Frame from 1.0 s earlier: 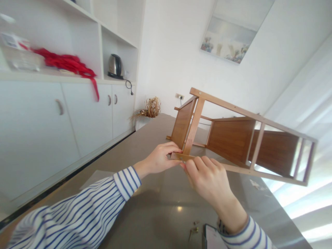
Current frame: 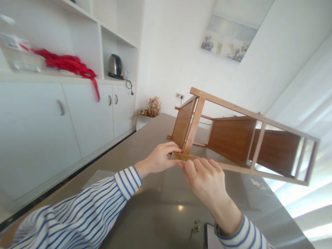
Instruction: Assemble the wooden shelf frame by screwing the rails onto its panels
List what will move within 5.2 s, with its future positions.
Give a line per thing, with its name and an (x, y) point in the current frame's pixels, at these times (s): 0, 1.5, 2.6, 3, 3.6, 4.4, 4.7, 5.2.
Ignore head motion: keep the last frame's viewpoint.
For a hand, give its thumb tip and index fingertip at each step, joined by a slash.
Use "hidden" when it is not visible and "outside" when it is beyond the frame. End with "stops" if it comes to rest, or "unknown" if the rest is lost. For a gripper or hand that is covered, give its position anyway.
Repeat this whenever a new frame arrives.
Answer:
wooden shelf frame: (233, 140) (234, 142) (223, 153) (233, 156) (230, 154) (225, 155) (221, 154) (221, 154)
left hand: (184, 163)/(183, 154) (182, 164)/(183, 158) (158, 169)/(158, 167) (195, 175)/(196, 164) (243, 158)/(238, 146) (238, 155)/(236, 147) (232, 152)/(232, 145) (232, 152)/(232, 144)
right hand: (183, 164)/(192, 174) (185, 176)/(191, 185) (216, 201)/(215, 203) (232, 190)/(228, 188) (219, 186)/(216, 182) (215, 185)/(212, 184) (211, 183)/(208, 182) (211, 183)/(209, 183)

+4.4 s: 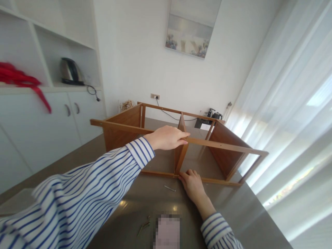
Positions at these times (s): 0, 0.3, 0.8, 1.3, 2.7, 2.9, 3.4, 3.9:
left hand: (188, 142)/(190, 135) (182, 141)/(186, 134) (182, 140)/(185, 133) (144, 223)/(143, 213) (148, 217)/(149, 214) (150, 214)/(148, 213) (150, 214)/(149, 211) (153, 200)/(153, 196)
right hand: (181, 177)/(180, 177) (177, 176)/(177, 176) (177, 176)/(177, 176) (177, 181)/(174, 182) (175, 179)/(175, 181) (178, 175)/(178, 177) (176, 177)/(176, 179) (180, 172)/(180, 173)

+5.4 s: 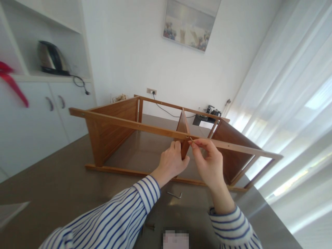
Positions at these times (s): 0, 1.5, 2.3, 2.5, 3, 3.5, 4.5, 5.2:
small dark screw: (191, 139) (201, 135) (203, 134) (203, 134) (203, 135) (202, 136) (201, 137) (189, 139)
left hand: (186, 154)/(180, 148) (193, 153)/(184, 149) (193, 154)/(185, 147) (193, 154)/(185, 147) (193, 154)/(186, 146) (194, 154)/(186, 147) (194, 154)/(186, 146) (191, 154)/(184, 151)
right hand: (195, 147)/(193, 144) (204, 140)/(206, 138) (206, 140)/(207, 138) (206, 140)/(207, 138) (206, 140)/(207, 138) (205, 141)/(206, 139) (204, 141)/(205, 139) (194, 147)/(190, 143)

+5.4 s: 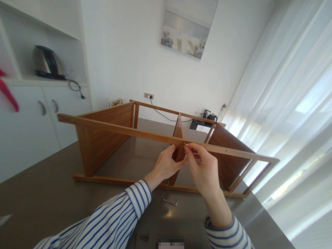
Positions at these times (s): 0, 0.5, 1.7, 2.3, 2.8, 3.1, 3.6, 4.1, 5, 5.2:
silver hex key: (171, 203) (171, 203) (171, 203) (171, 203) (170, 201) (172, 196) (189, 166) (187, 150) stops
right hand: (189, 151)/(185, 148) (188, 149)/(185, 147) (186, 145)/(188, 149) (187, 196)/(184, 198) (178, 203)/(177, 205) (182, 203)/(181, 207) (194, 172)/(193, 173) (191, 159)/(191, 164) (191, 159)/(190, 162) (192, 159)/(190, 160)

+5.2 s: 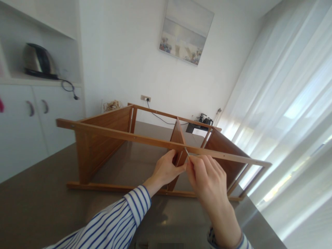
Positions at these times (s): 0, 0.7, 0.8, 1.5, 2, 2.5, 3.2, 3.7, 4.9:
right hand: (192, 164)/(190, 165) (187, 162)/(184, 159) (185, 162)/(183, 158) (184, 166)/(182, 161) (192, 158)/(190, 153) (191, 166)/(185, 158) (186, 164)/(182, 161) (190, 160)/(192, 153) (188, 157)/(182, 168)

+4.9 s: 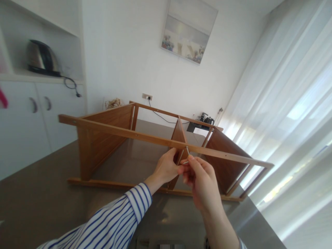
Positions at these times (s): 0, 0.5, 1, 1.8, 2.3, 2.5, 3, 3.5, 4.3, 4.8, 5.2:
left hand: (184, 162)/(178, 161) (184, 162)/(179, 161) (188, 163)/(180, 160) (189, 164)/(182, 159) (189, 164)/(181, 160) (189, 163)/(181, 160) (187, 163)/(181, 161) (188, 164)/(182, 160) (189, 164)/(182, 160) (191, 166)/(182, 158) (187, 168)/(181, 159)
right hand: (189, 155)/(183, 167) (186, 166)/(182, 158) (189, 160)/(186, 161) (194, 158)/(191, 151) (191, 156)/(192, 152) (189, 153)/(188, 149) (191, 154)/(189, 152) (191, 154)/(188, 152) (191, 156)/(189, 155) (195, 173)/(192, 174) (179, 206)/(176, 211)

